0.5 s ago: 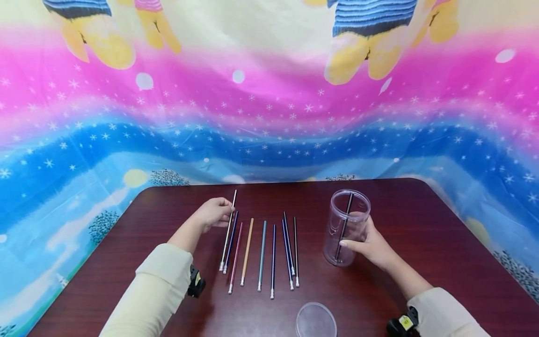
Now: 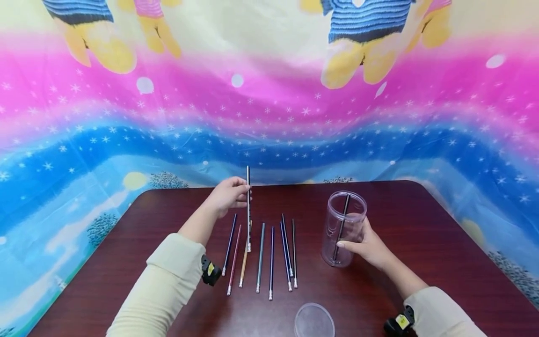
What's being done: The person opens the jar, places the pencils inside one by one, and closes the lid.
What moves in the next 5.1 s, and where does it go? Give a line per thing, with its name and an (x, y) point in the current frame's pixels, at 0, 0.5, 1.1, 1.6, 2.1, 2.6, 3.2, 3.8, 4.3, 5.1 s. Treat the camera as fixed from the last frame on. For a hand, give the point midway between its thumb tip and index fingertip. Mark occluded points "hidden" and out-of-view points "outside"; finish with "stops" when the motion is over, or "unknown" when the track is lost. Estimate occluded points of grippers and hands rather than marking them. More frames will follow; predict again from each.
black pencil: (249, 209) (275, 188) (305, 173) (323, 164) (336, 161) (349, 172) (352, 187) (348, 196) (347, 199) (345, 211)
left hand: (252, 187) (277, 165) (306, 149) (323, 140) (337, 137) (353, 151) (359, 168) (357, 175) stops

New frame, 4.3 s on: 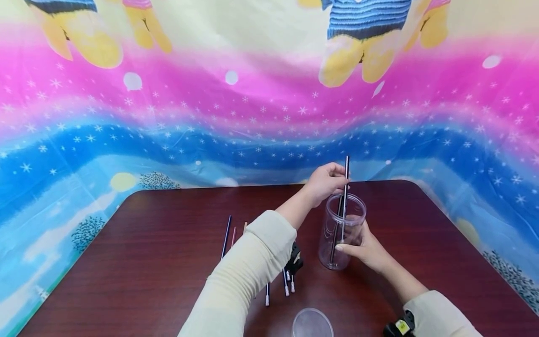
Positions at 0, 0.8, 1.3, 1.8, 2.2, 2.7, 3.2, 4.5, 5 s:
black pencil: (345, 200) (343, 213) (341, 228) stops
left hand: (353, 178) (354, 180) (353, 180) (341, 177) (324, 178) (289, 185) (263, 198) (230, 233) (228, 238)

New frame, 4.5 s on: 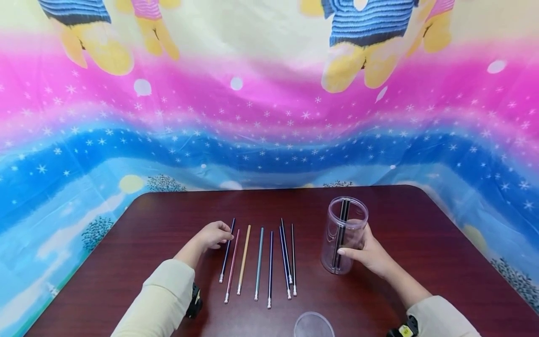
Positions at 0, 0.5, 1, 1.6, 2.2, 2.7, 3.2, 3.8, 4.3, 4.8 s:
dark blue pencil: (227, 250) (227, 250) (227, 248) (225, 248) (217, 241) (228, 229) (246, 212) (272, 199) (288, 187) (313, 171)
left hand: (233, 235) (232, 239) (232, 238) (230, 238) (224, 232) (234, 215) (252, 198) (277, 184) (293, 171) (317, 155)

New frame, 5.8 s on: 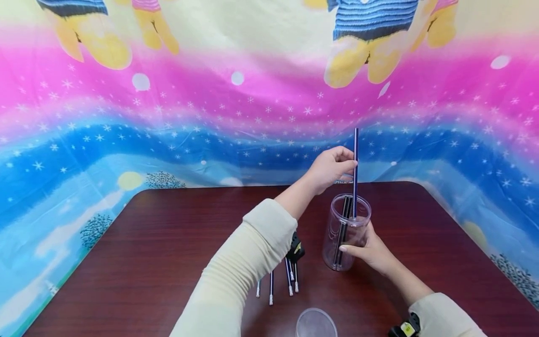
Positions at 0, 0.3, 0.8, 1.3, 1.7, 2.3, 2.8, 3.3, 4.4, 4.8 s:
dark blue pencil: (355, 177) (357, 182) (357, 189) (352, 205) (349, 220) (345, 223) (345, 230) stops
left hand: (361, 162) (363, 169) (364, 176) (363, 178) (361, 177) (356, 182) (350, 185) (337, 184) (277, 203) (260, 214)

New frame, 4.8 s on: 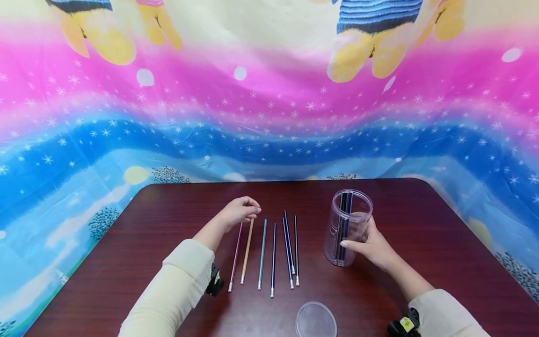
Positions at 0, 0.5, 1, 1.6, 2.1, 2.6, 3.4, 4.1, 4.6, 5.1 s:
pink pencil: (236, 256) (236, 256) (236, 256) (236, 256) (230, 251) (227, 253) (233, 241) (248, 217) (267, 203) (285, 191)
left hand: (262, 210) (248, 224) (242, 230) (242, 238) (240, 238) (238, 236) (241, 219) (253, 194) (272, 178) (288, 165)

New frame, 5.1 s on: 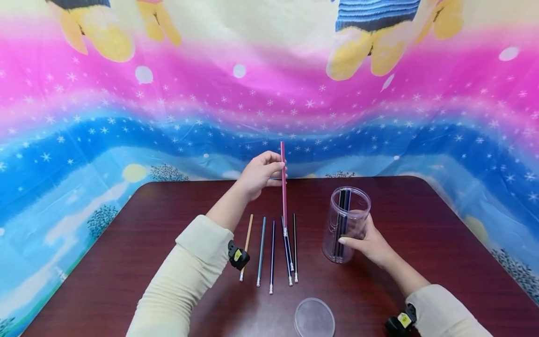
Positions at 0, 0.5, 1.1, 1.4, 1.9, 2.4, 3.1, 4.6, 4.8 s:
pink pencil: (284, 188) (305, 170) (329, 149) (342, 154) (357, 174) (354, 188) (351, 193) (346, 224) (346, 224)
left hand: (287, 163) (309, 143) (330, 120) (345, 127) (361, 149) (359, 165) (357, 161) (334, 172) (324, 173)

